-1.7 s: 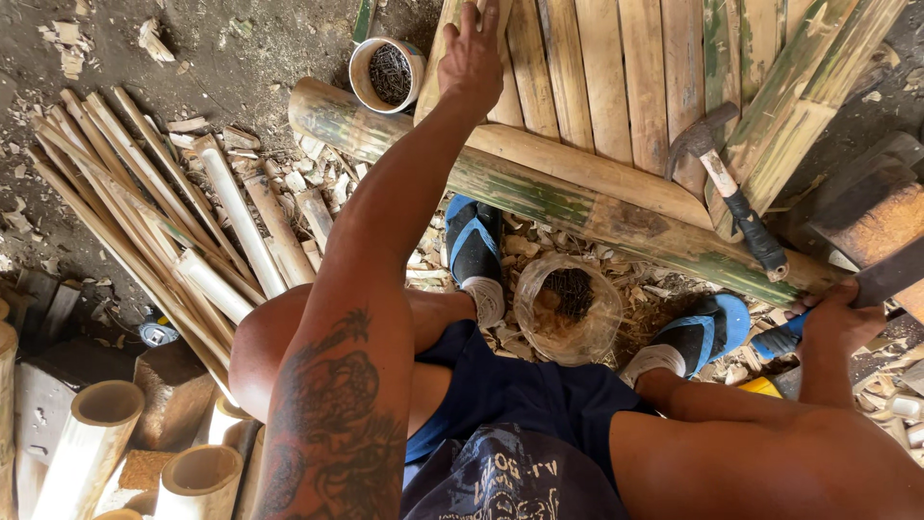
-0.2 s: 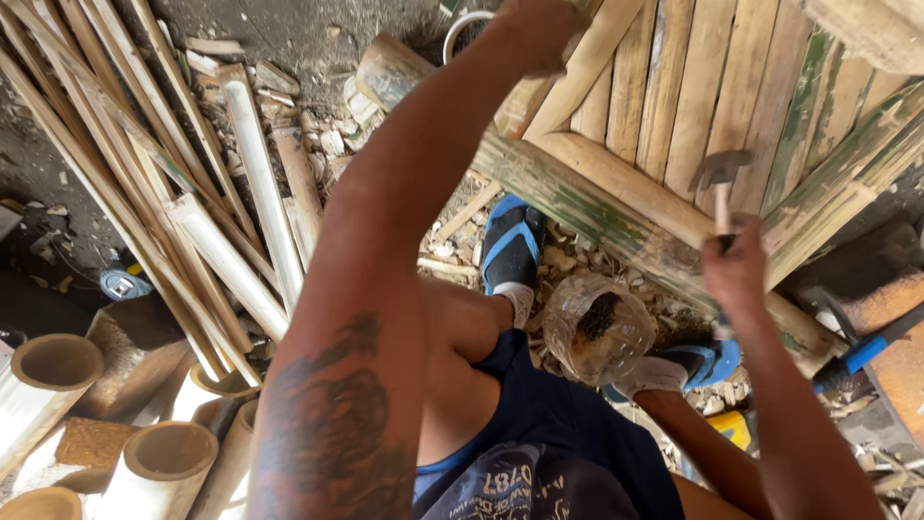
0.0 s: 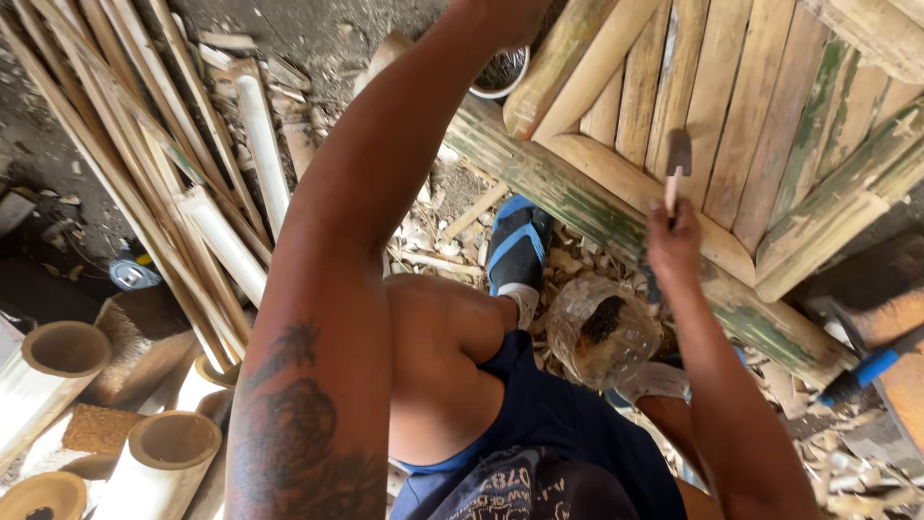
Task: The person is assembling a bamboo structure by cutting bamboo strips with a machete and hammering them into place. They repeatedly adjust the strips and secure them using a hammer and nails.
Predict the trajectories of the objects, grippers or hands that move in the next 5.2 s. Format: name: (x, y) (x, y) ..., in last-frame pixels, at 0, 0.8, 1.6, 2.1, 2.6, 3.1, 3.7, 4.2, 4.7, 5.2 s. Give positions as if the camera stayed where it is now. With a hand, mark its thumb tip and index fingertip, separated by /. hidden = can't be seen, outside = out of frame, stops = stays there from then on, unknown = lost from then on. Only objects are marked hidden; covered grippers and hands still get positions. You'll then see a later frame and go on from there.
claw hammer: (671, 199) (693, 241) (784, 161) (715, 68) (707, 49) (684, 24) (682, 30) (683, 45) (714, 99) (683, 239)
left hand: (523, 57)/(544, 6) (593, 344)/(603, 335) outside/(667, 16) outside outside outside outside outside outside (599, 331)/(602, 322)
right hand: (656, 207)/(658, 216) (688, 264)/(693, 265) (790, 181)/(796, 168) (736, 76)/(737, 61) (715, 48)/(714, 41) (695, 51)/(703, 46) (694, 47)/(699, 47) (702, 38)/(713, 27) (726, 121)/(740, 120) (694, 275)/(701, 271)

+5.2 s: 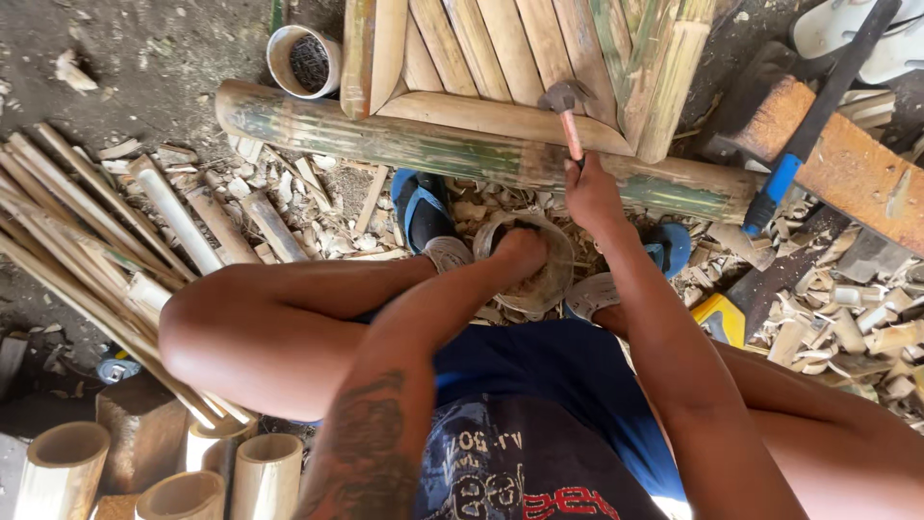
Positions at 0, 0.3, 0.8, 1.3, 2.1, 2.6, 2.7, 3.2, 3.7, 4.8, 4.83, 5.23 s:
claw hammer: (575, 147) (573, 145) (545, 139) (441, 97) (424, 108) (415, 68) (419, 65) (443, 107) (421, 116) (424, 100) (428, 98) (553, 127)
left hand: (532, 261)/(534, 252) (535, 254)/(549, 249) (370, 86)/(373, 68) (379, 66)/(381, 58) (382, 68)/(386, 42) (387, 127)/(350, 22) (384, 129)/(350, 21) (382, 126)/(347, 20) (383, 115)/(352, 22) (379, 123)/(346, 10) (380, 121)/(348, 14) (534, 241)/(542, 238)
right hand: (571, 167)/(582, 163) (568, 168)/(581, 159) (536, 159)/(546, 163) (436, 126)/(446, 131) (438, 133)/(444, 126) (423, 85)/(434, 75) (434, 90)/(446, 85) (430, 133)/(433, 133) (420, 136)/(432, 126) (432, 116)/(450, 111) (441, 117)/(458, 113) (553, 151)/(566, 149)

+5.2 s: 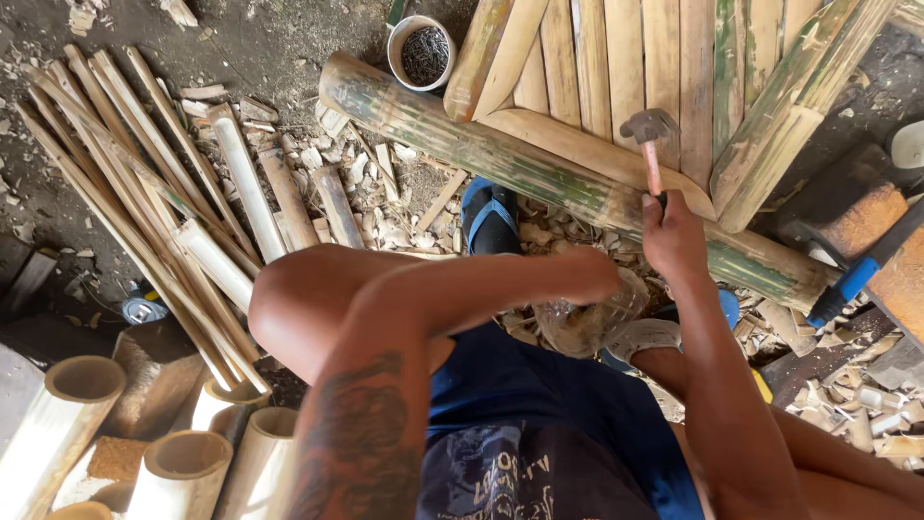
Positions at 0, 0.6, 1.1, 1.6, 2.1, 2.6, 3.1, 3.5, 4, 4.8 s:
claw hammer: (653, 176) (665, 191) (646, 181) (618, 153) (563, 131) (558, 132) (574, 120) (569, 143) (572, 122) (522, 122)
left hand: (593, 277)/(600, 276) (605, 331)/(608, 328) (605, 314)/(606, 310) (527, 126)/(527, 124) (496, 76)/(506, 59) (496, 79)/(505, 64) (486, 114)/(505, 28) (483, 122)/(500, 27) (482, 127)/(497, 30) (482, 124)/(488, 17)
right hand: (648, 199)/(658, 199) (661, 214)/(671, 215) (640, 203)/(649, 212) (609, 168)/(606, 178) (560, 157)/(558, 158) (550, 147)/(547, 146) (561, 143)/(558, 144) (542, 144)/(554, 129) (541, 153)/(543, 139) (525, 142)/(533, 141)

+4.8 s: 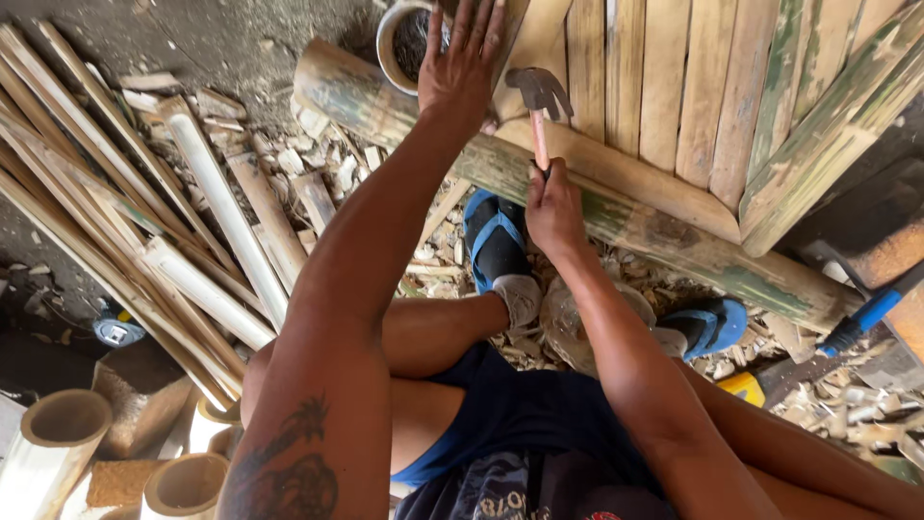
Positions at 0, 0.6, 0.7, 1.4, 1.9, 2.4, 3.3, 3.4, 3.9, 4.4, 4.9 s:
claw hammer: (540, 144) (560, 129) (596, 135) (553, 202) (550, 227) (724, 274) (836, 419) (836, 419) hidden hidden hidden
machete with blue handle: (895, 292) (895, 292) (895, 292) (895, 292) (895, 292) (895, 292) (910, 296) (910, 325) (884, 340) stops
round can of nails: (410, 46) (410, 46) (410, 46) (390, 54) (349, 249) (360, 255) stops
bamboo frame with diagonal slat panel: (664, 87) (664, 87) (664, 87) (664, 87) (664, 87) (664, 87) (664, 87) (664, 87) (664, 87) (653, 56) (759, 84)
left hand: (489, 130)/(500, 3) (491, 107)/(503, 8) (493, 117)/(489, 14) (358, 28)/outside (325, 229)/(351, 195) (588, 133)/(607, 103) (680, 269)/(697, 252) (677, 269)/(697, 250) (694, 197)/(706, 180) (726, 39)/(744, 3) (654, 50)/(615, 58)
right hand: (542, 169)/(551, 166) (556, 172)/(565, 172) (584, 173)/(590, 176) (559, 231)/(573, 222) (559, 253)/(573, 231) (760, 290)/(750, 294) (822, 328)/(867, 348) (823, 346)/(879, 371) (795, 141)/(813, 129) outside outside

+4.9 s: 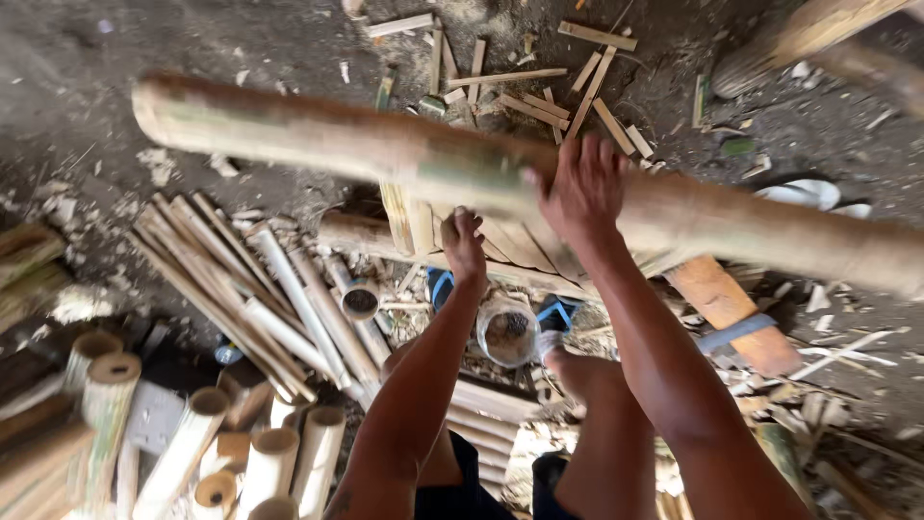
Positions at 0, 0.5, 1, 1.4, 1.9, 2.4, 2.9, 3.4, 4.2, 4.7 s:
bamboo frame with diagonal slat panel: (513, 224) (414, 300) (330, 376) (160, 449) (42, 474) (32, 449) (24, 491) outside outside outside
left hand: (460, 217)/(458, 210) (444, 317)/(427, 328) (287, 427)/(309, 417) outside/(123, 508) outside outside outside outside outside outside
right hand: (532, 175)/(573, 153) (504, 379)/(482, 297) (411, 457)/(392, 387) outside/(138, 425) outside outside outside outside outside outside

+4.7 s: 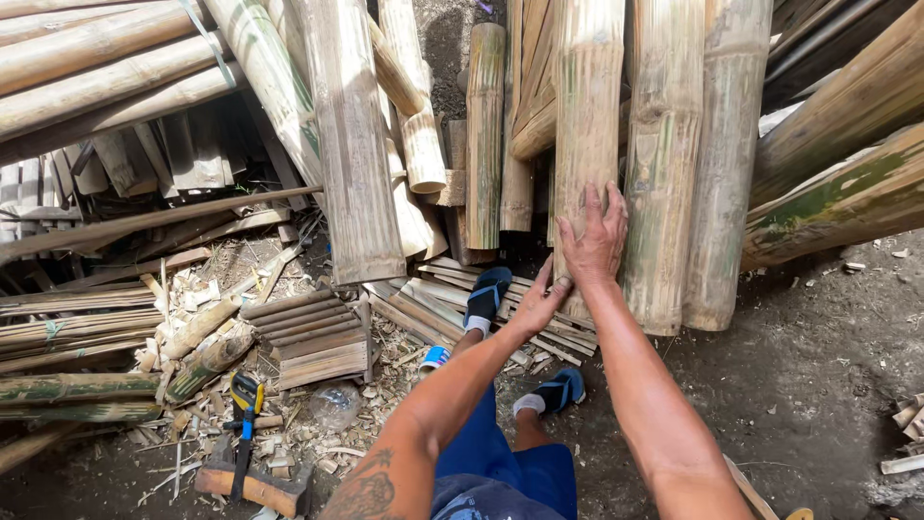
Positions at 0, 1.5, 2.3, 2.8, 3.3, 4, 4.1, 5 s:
open bamboo frame with two crossbars: (361, 101) (377, 139) (437, 251) (443, 260) (439, 177) (435, 190) (439, 230) (452, 276)
left hand: (565, 279)/(554, 252) (410, 277)/(391, 245) (507, 448)/(448, 395) (472, 443)/(456, 379) (468, 471)/(464, 398) (474, 381)/(420, 329) (481, 433)/(425, 374) (477, 500)/(480, 456)
right hand: (561, 222)/(592, 183) (413, 251)/(425, 235) (503, 391)/(501, 373) (488, 400)/(497, 374) (475, 220)/(473, 217) (457, 308)/(454, 298) (462, 362)/(454, 347) (469, 330)/(469, 322)

